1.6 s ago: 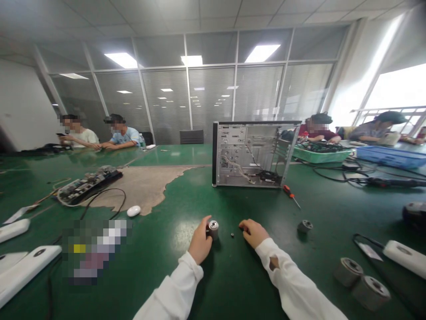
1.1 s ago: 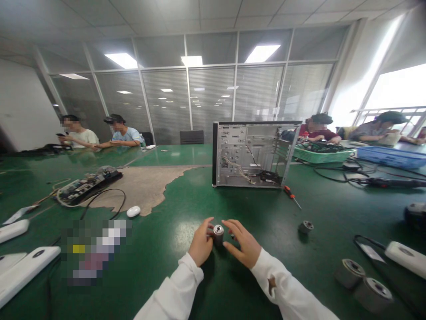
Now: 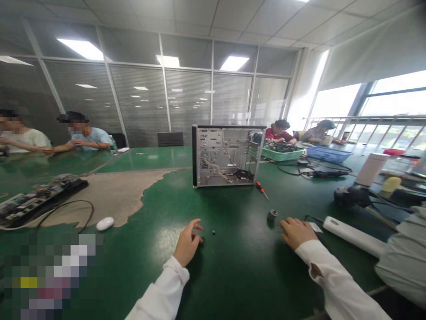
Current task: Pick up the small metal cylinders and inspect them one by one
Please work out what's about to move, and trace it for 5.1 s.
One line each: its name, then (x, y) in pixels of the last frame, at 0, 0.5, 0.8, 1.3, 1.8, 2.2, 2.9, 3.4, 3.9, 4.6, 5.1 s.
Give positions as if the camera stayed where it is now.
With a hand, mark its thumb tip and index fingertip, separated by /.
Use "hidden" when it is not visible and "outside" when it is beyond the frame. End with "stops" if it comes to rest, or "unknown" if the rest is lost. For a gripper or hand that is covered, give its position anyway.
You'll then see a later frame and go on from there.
metal cylinder: (316, 259) (316, 259) (316, 259) (315, 256) (315, 254) (314, 252) (273, 257) (203, 231) (205, 231) (206, 231) (198, 226)
tiny metal insert: (214, 233) (242, 229) (261, 227) (292, 223) (289, 227) hidden hidden hidden hidden hidden hidden
left hand: (197, 237)/(201, 222) (196, 236)/(200, 221) (197, 236)/(201, 222) (199, 236)/(202, 222) (200, 236)/(203, 222) (200, 236)/(203, 223) (200, 237)/(203, 223) (199, 240)/(203, 220) (205, 240)/(209, 227) (205, 232)/(202, 223) (193, 224)/(192, 222)
right hand: (286, 233)/(283, 229) (222, 240)/(211, 231) (227, 237)/(221, 241) (296, 225)/(295, 226) (295, 229)/(292, 229) (306, 250)/(310, 240) (268, 259)/(265, 243) (204, 239)/(202, 216) (211, 225)/(209, 215) (210, 222)/(207, 219) (210, 224)/(207, 221)

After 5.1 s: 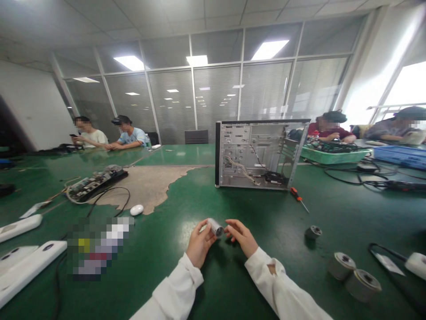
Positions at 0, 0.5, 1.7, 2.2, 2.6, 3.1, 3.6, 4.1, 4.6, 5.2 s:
metal cylinder: (215, 228) (210, 228) (210, 222) (210, 228) (215, 231) (218, 237) (222, 238) (221, 232) stops
left hand: (210, 224)/(210, 221) (206, 222)/(209, 221) (202, 219)/(211, 219) (203, 220)/(214, 216) (209, 226)/(215, 217) (225, 249)/(220, 219) (227, 251)/(228, 222) (219, 230)/(222, 225) (226, 242)/(219, 221) (227, 247)/(220, 222)
right hand: (228, 227)/(226, 223) (228, 228)/(225, 224) (228, 228)/(225, 224) (228, 229)/(225, 224) (227, 229)/(225, 224) (227, 229)/(224, 226) (221, 242)/(224, 223) (228, 243)/(226, 222) (230, 242)/(225, 221) (233, 241)/(227, 223)

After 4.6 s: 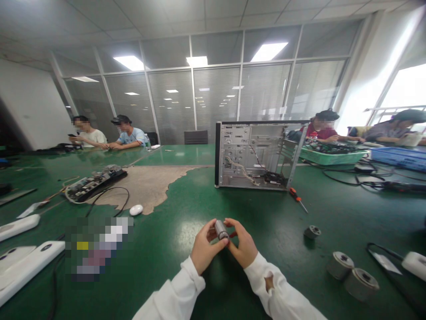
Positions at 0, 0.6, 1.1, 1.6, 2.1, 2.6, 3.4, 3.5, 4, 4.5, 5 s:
metal cylinder: (222, 232) (224, 232) (221, 235) (218, 235) (222, 239) (224, 239) (212, 231) (212, 230) (212, 231) (216, 234) (268, 278)
tiny metal insert: hidden hidden hidden hidden hidden (229, 226) (231, 238) stops
left hand: (226, 241)/(220, 221) (227, 246)/(221, 221) (222, 233)/(222, 233) (223, 246)/(221, 226) (227, 250)/(225, 225) (225, 248)/(225, 224) (208, 242)/(212, 220) (208, 242)/(212, 220) (206, 240)/(212, 222) (210, 243)/(215, 222) (214, 239)/(216, 221)
right hand: (230, 241)/(226, 221) (234, 241)/(227, 222) (226, 245)/(221, 230) (231, 247)/(221, 231) (227, 238)/(222, 234) (233, 228)/(230, 228) (245, 238)/(234, 234) (246, 238)/(234, 234) (246, 238)/(235, 234) (227, 247)/(219, 227) (270, 286)/(259, 263)

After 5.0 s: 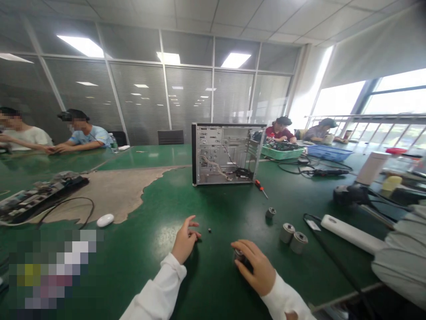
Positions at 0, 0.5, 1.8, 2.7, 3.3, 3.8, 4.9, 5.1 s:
metal cylinder: (287, 233) (287, 233) (287, 233) (287, 233) (274, 230) (212, 231) (191, 217) (192, 219)
metal cylinder: (240, 256) (311, 255) (308, 253) stops
tiny metal insert: (210, 230) (210, 230) (308, 241) hidden hidden hidden hidden hidden
left hand: (194, 235)/(195, 218) (195, 231)/(191, 216) (193, 231)/(191, 217) (194, 231)/(191, 217) (193, 231)/(191, 217) (199, 232)/(195, 218) (189, 216)/(186, 212) (189, 216)/(188, 214)
right hand: (242, 262)/(233, 245) (312, 262)/(324, 249) (310, 247)/(309, 240) (306, 244)/(306, 236) (277, 233)/(270, 223) (215, 237)/(210, 219) (204, 229)/(200, 216) (200, 228)/(198, 218)

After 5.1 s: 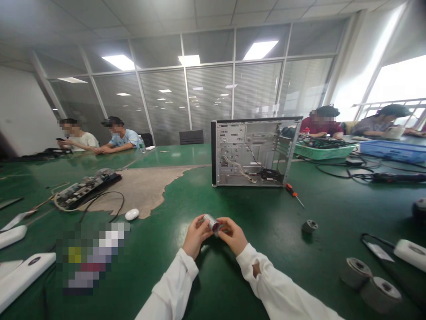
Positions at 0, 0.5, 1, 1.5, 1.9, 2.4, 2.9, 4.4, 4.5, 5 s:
metal cylinder: (212, 223) (212, 227) (208, 225) (206, 225) (212, 229) (215, 232) (216, 230) (213, 233) stops
left hand: (209, 220)/(207, 216) (213, 227)/(214, 223) (202, 217)/(216, 225) (203, 220)/(211, 221) (220, 239)/(213, 217) (213, 240)/(220, 219) (219, 242)/(217, 216) (210, 236)/(210, 218) (213, 242)/(215, 222) (214, 237)/(216, 222)
right hand: (220, 234)/(218, 222) (220, 228)/(219, 221) (221, 226)/(220, 222) (220, 227)/(219, 223) (220, 227)/(220, 223) (217, 234)/(221, 218) (218, 231)/(220, 220) (217, 242)/(215, 222) (218, 238)/(216, 223) (222, 236)/(215, 228)

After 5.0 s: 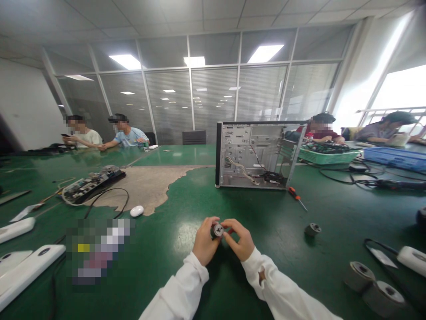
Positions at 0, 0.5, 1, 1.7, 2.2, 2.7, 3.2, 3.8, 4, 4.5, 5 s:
metal cylinder: (216, 230) (222, 234) (223, 234) (209, 225) (208, 225) (208, 225) (222, 238) (265, 249) (283, 254) (339, 268) (339, 268)
tiny metal insert: hidden hidden (225, 224) (229, 232) (229, 232) (229, 232) (229, 232) (229, 232) (229, 232) hidden hidden
left hand: (219, 235)/(221, 220) (228, 245)/(224, 218) (226, 245)/(225, 219) (210, 234)/(209, 212) (203, 232)/(206, 212) (202, 229)/(203, 213) (210, 236)/(211, 219) (207, 233)/(209, 218) stops
right hand: (227, 234)/(221, 227) (227, 233)/(222, 228) (229, 228)/(225, 225) (243, 229)/(235, 223) (247, 226)/(239, 222) (246, 226)/(238, 222) (222, 245)/(213, 231) (297, 255)/(292, 246) (328, 256)/(321, 242) (239, 242)/(227, 230) (288, 250)/(281, 246)

